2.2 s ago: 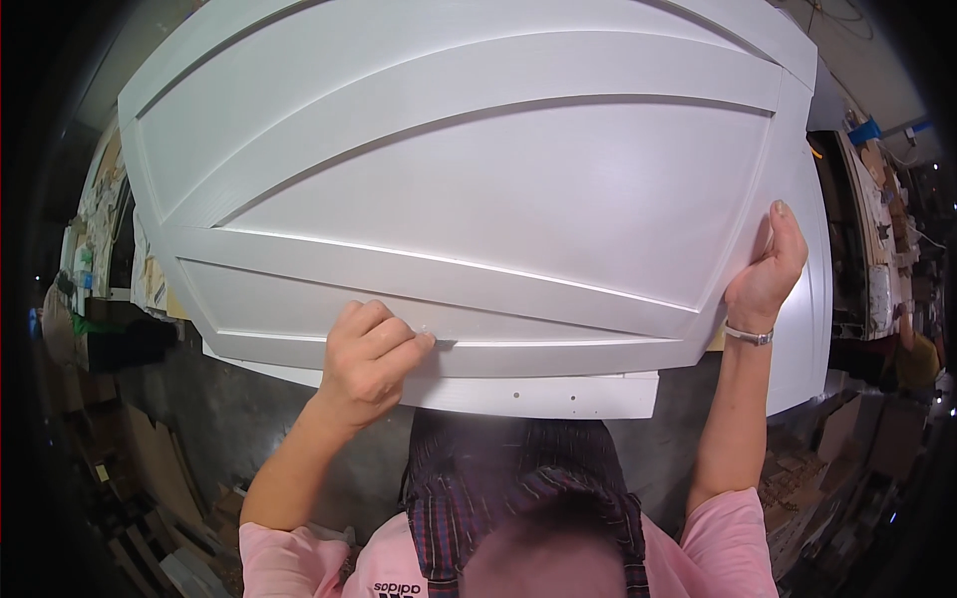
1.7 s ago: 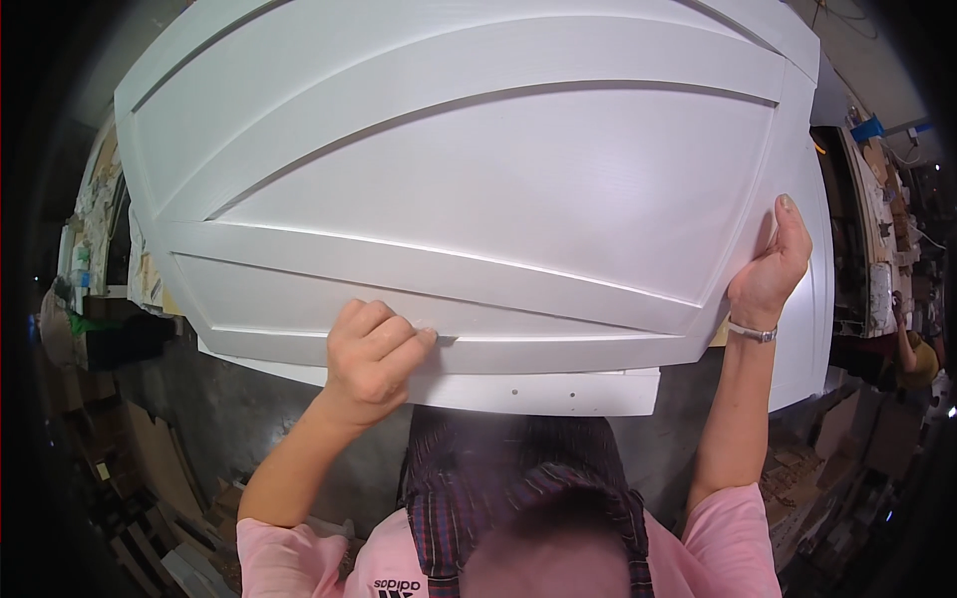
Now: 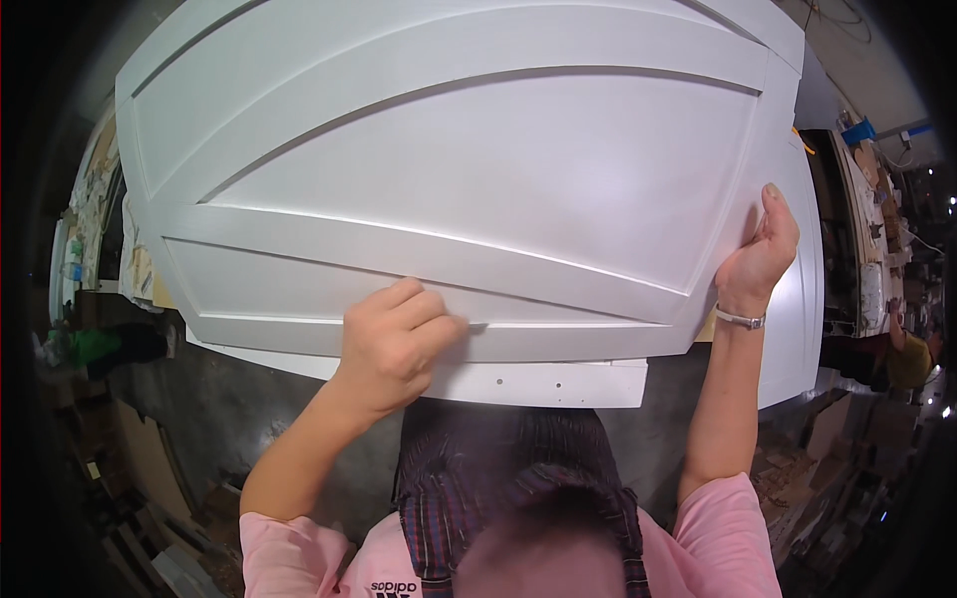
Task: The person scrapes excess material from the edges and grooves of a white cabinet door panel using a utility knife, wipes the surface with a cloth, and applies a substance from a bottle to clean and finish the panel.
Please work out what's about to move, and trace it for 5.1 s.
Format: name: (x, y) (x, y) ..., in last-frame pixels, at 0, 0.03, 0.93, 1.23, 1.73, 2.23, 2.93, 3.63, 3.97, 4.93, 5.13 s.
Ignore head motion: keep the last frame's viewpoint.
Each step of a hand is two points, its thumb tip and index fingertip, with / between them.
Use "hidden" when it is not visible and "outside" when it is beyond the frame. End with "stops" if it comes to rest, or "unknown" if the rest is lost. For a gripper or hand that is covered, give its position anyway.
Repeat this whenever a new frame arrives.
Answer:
white cabinet door panel with diagonal braces: (464, 155) (467, 154) (495, 148) (498, 147) (473, 144) (446, 153) stops
black utility knife blade: (473, 327) (471, 330) (497, 322) (529, 328) (426, 323) (404, 305) (428, 313) stops
left hand: (424, 334)/(445, 323) (425, 338)/(447, 328) (469, 345)/(488, 330) (491, 341)/(509, 328) (380, 332)/(399, 315) (371, 315)/(387, 300) (385, 306)/(404, 294) (393, 310)/(407, 296) (400, 308)/(412, 298) stops
right hand: (764, 186)/(758, 219) (765, 185)/(759, 220) (775, 203)/(769, 234) (775, 199)/(768, 230) (775, 190)/(761, 218) (751, 175)/(750, 209) (752, 177)/(734, 177) (751, 176)/(729, 167) (747, 171)/(725, 163) (746, 170)/(729, 180) (751, 175)/(727, 162)

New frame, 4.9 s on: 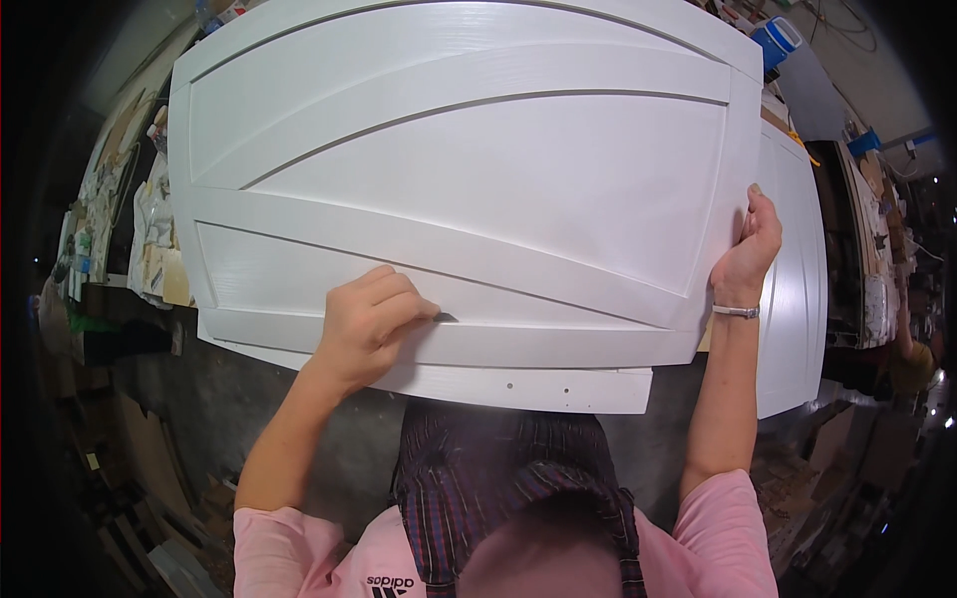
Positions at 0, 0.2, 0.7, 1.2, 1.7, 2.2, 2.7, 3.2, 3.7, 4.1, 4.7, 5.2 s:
white cabinet door panel with diagonal braces: (468, 170) (469, 167) (472, 166) (473, 167) (464, 176) (452, 200) (454, 213) stops
left hand: (417, 318)/(426, 311) (418, 317)/(428, 309) (408, 324)/(417, 315) (423, 338)/(433, 323) (430, 335)/(439, 320) (416, 326)/(426, 316) (419, 324)/(430, 314) (427, 326)/(438, 318) (433, 336)/(440, 327) (420, 329)/(430, 321) (422, 332)/(439, 322) (426, 327)/(438, 319)
right hand: (753, 185)/(736, 194) (757, 190)/(735, 176) (753, 188)/(739, 200) (754, 187)/(732, 176) (729, 178)/(712, 173) (692, 184)/(681, 191) (684, 193)/(683, 218) (669, 201)/(677, 233) stops

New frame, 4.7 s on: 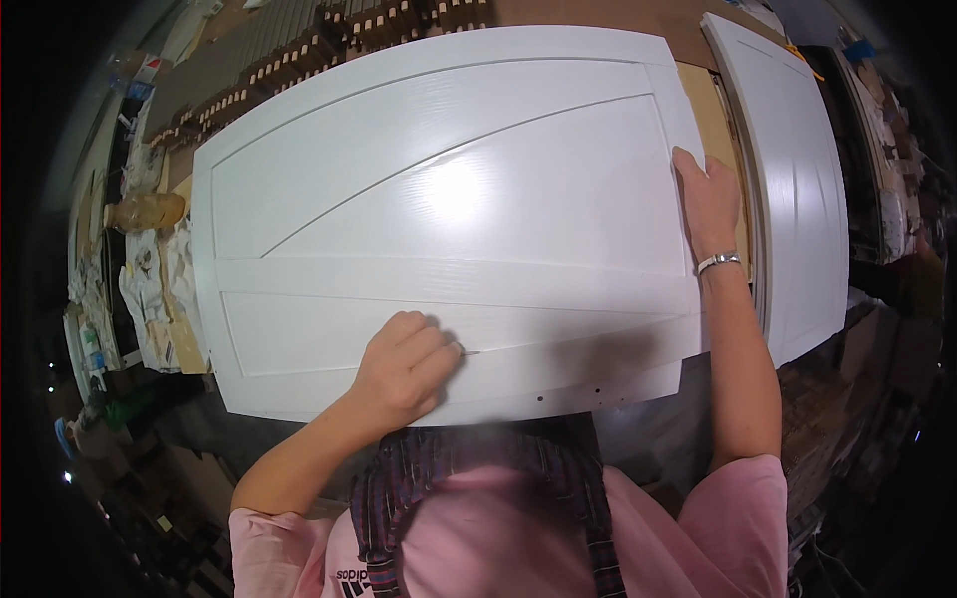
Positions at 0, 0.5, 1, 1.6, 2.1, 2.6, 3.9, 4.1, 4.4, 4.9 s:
black utility knife blade: (467, 353) (465, 344) (468, 349) (476, 335) (458, 348) (390, 404) (550, 372) (547, 364) (547, 369) (541, 361)
plastic bottle of amber liquid: (147, 212) (147, 212) (147, 212) (147, 212) (147, 212) (147, 212) (267, 278) (318, 300) (351, 299) (289, 305)
left hand: (437, 362)/(452, 353) (440, 357)/(450, 350) (446, 356)/(451, 353) (441, 326)/(454, 322) (433, 340)/(448, 338) (380, 404)/(374, 384) (255, 294)/(262, 235) (313, 309)/(361, 269) (352, 311)/(409, 285) (293, 312)/(339, 285)
right hand: (676, 155)/(700, 191) (676, 153)/(696, 185) (677, 150)/(696, 185) (677, 154)/(697, 188) (676, 156)/(694, 188) (503, 324)/(498, 271) (541, 382)/(534, 354) (539, 374)/(528, 344) (541, 379)/(529, 353) (539, 372)/(526, 347)

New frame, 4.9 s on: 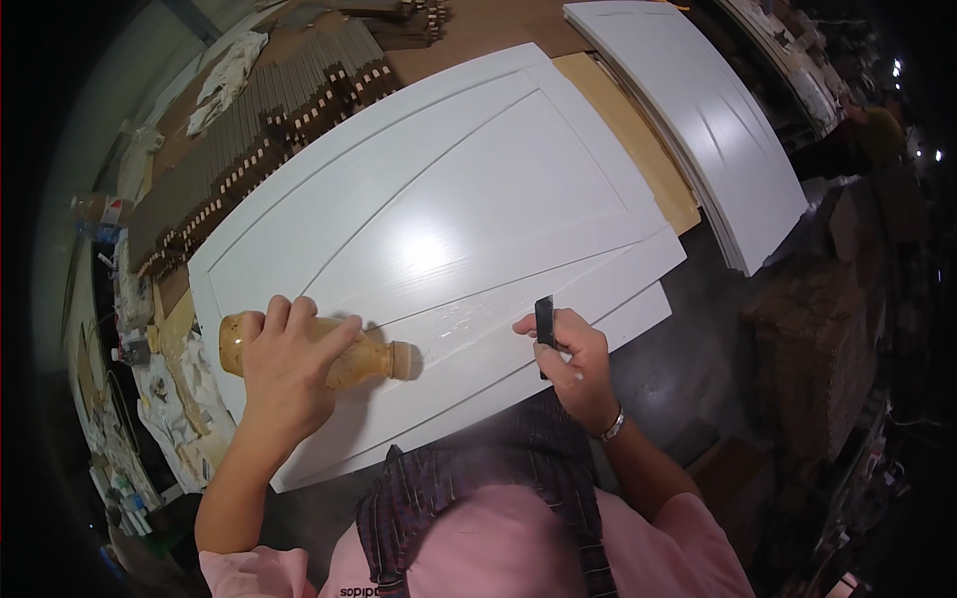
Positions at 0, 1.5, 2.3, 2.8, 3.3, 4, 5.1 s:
black utility knife blade: (544, 335) (428, 332) (495, 329) hidden hidden hidden (524, 305)
plastic bottle of amber liquid: (317, 351) (155, 350) stops
left hand: (321, 365)/(355, 325) (419, 346)/(426, 335) (477, 327)/(484, 322) (459, 328)/(474, 325) (501, 304)/(510, 305) (452, 331)/(465, 332) (494, 304)/(504, 308)
right hand: (547, 345)/(527, 328) (507, 326)/(513, 299) (644, 222)/(668, 212) stops

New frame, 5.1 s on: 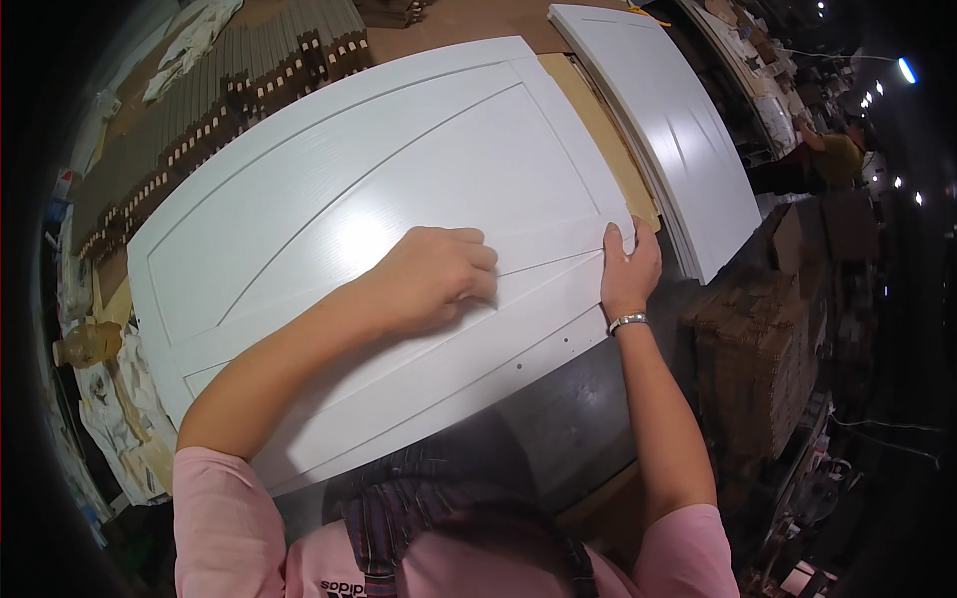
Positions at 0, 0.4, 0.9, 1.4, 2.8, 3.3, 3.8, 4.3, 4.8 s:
black utility knife blade: (487, 303) (483, 299) (501, 295) (460, 328) hidden (406, 364) (372, 383) (369, 378) (420, 356)
left hand: (454, 302)/(465, 306) (475, 297)/(481, 293) (475, 302)/(481, 296) (440, 325)/(445, 319) (377, 360)/(394, 355) (400, 367)/(414, 354) (401, 363)/(407, 358) (405, 361)/(419, 351) (408, 367)/(433, 339)

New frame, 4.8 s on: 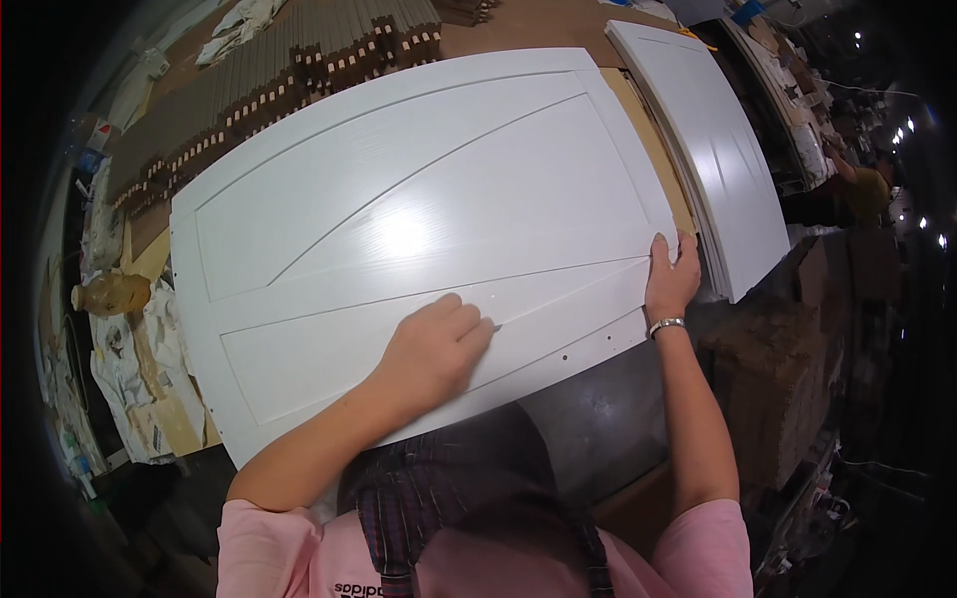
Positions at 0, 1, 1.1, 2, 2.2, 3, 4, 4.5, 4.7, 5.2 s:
black utility knife blade: (495, 327) (442, 315) (418, 317) (181, 420) stops
white wiping cloth: (165, 332) (165, 332) (165, 332) (188, 315) (163, 322) (454, 318) (522, 235) (512, 240) (384, 317) (296, 396)
left hand: (457, 348)/(487, 322) (403, 339)/(432, 308) (380, 341)/(408, 310) (179, 324)/(166, 320) (152, 349)/(149, 323) (518, 377)/(530, 314) (617, 217)/(631, 191) (573, 277)/(612, 254) (413, 362)/(452, 339) (354, 390)/(374, 372)
right hand: (657, 236)/(673, 231) (656, 234)/(671, 227) (666, 236)/(678, 229) (678, 231)/(689, 226) (659, 231)/(674, 228) (650, 242)/(670, 240) (636, 235)/(658, 230) (634, 235)/(656, 230) (641, 238)/(664, 235) (655, 239)/(674, 234)

